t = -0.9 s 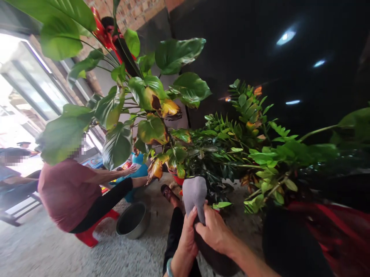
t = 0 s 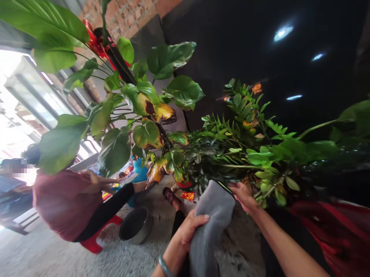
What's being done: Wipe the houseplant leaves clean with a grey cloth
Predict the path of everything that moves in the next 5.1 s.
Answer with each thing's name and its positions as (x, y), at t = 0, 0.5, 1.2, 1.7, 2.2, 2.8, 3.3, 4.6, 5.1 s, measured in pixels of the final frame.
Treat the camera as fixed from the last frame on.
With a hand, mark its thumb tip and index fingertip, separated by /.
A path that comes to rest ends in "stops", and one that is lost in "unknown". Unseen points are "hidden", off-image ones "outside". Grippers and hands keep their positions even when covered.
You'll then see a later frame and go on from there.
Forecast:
grey cloth: (210, 222) (209, 221) (186, 198) (180, 204) (190, 218) (177, 182) (176, 178) (206, 202) (207, 201)
left hand: (208, 210)/(211, 205) (206, 208)/(210, 206) (188, 183)/(189, 183) (181, 187)/(182, 187) (193, 205)/(197, 202) (181, 173)/(181, 174) (177, 165)/(180, 164) (216, 184)/(214, 180) (215, 184)/(212, 181)
right hand: (225, 187)/(229, 185) (223, 186)/(224, 188) (229, 180)/(228, 183) (231, 182)/(229, 183) (225, 184)/(225, 184) (221, 183)/(223, 185) (228, 181)/(227, 182) (236, 175)/(232, 179) (235, 177)/(231, 180)

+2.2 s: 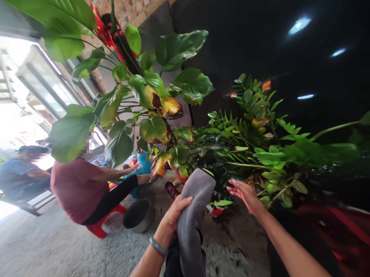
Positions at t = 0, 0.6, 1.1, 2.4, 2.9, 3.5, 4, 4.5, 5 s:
grey cloth: (192, 214) (180, 178) (179, 174) (209, 199) (209, 198) (203, 216) (198, 222) (200, 228) (199, 220)
left hand: (196, 201)/(199, 198) (184, 169)/(184, 170) (180, 161)/(183, 160) (220, 182)/(218, 178) (219, 182)/(216, 178) (213, 199)/(213, 194) (199, 194)/(199, 196) (202, 206)/(205, 205) (201, 200)/(201, 201)
right hand: (228, 182)/(228, 182) (224, 181)/(226, 183) (232, 179)/(230, 180) (240, 174)/(235, 178) (239, 176)/(235, 178) (238, 176)/(235, 180) (235, 179)/(234, 180) (234, 181)/(233, 181) (232, 183)/(233, 182)

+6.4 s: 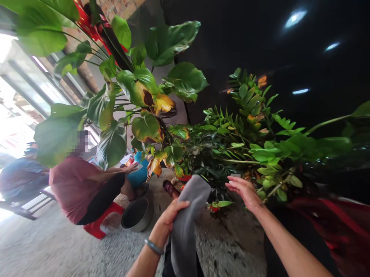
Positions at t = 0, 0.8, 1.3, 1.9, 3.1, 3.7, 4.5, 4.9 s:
grey cloth: (187, 219) (203, 223) (196, 195) (198, 196) (187, 186) (186, 169) (189, 211) (186, 196)
left hand: (193, 203)/(193, 202) (208, 204)/(205, 203) (197, 180)/(196, 180) (207, 178)/(207, 174) (196, 173)/(196, 171) (190, 161)/(191, 157) (196, 190)/(196, 188) (187, 179)/(186, 181)

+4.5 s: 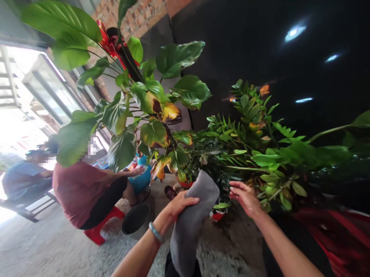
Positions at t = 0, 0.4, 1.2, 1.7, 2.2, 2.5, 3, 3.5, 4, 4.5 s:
grey cloth: (192, 215) (189, 201) (188, 223) (200, 221) (201, 212) (206, 165) (205, 167) (205, 185) (210, 196) (204, 221)
left hand: (199, 195)/(199, 192) (190, 184)/(189, 186) (192, 206)/(193, 204) (200, 195)/(198, 197) (210, 192)/(207, 190) (207, 159)/(205, 158) (206, 160)/(205, 158) (209, 175)/(209, 173) (213, 187)/(214, 183) (208, 207)/(209, 202)
right hand: (228, 188)/(230, 183) (229, 188)/(230, 183) (234, 186)/(232, 184) (233, 185)/(229, 181) (236, 183)/(231, 182) (233, 184)/(230, 182) (238, 182)/(235, 183) (241, 180)/(237, 183) stops

